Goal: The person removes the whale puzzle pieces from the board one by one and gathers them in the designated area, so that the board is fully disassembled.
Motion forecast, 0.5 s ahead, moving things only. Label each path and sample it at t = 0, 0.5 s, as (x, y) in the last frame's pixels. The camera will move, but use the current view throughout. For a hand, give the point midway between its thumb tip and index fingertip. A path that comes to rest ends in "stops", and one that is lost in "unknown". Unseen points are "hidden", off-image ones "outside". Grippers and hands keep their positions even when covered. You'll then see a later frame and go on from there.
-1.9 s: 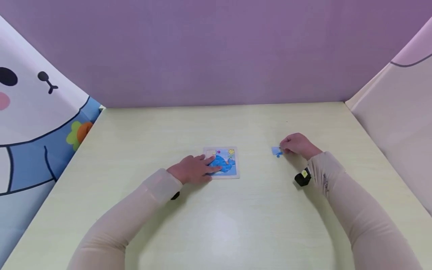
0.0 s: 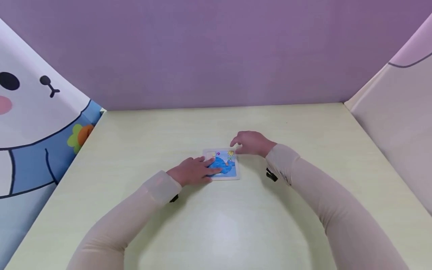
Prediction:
right hand: (232, 151) (223, 155)

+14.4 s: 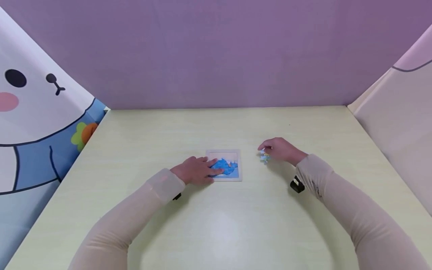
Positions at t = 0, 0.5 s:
puzzle piece with yellow sun: (264, 156) (276, 156)
right hand: (262, 151) (272, 150)

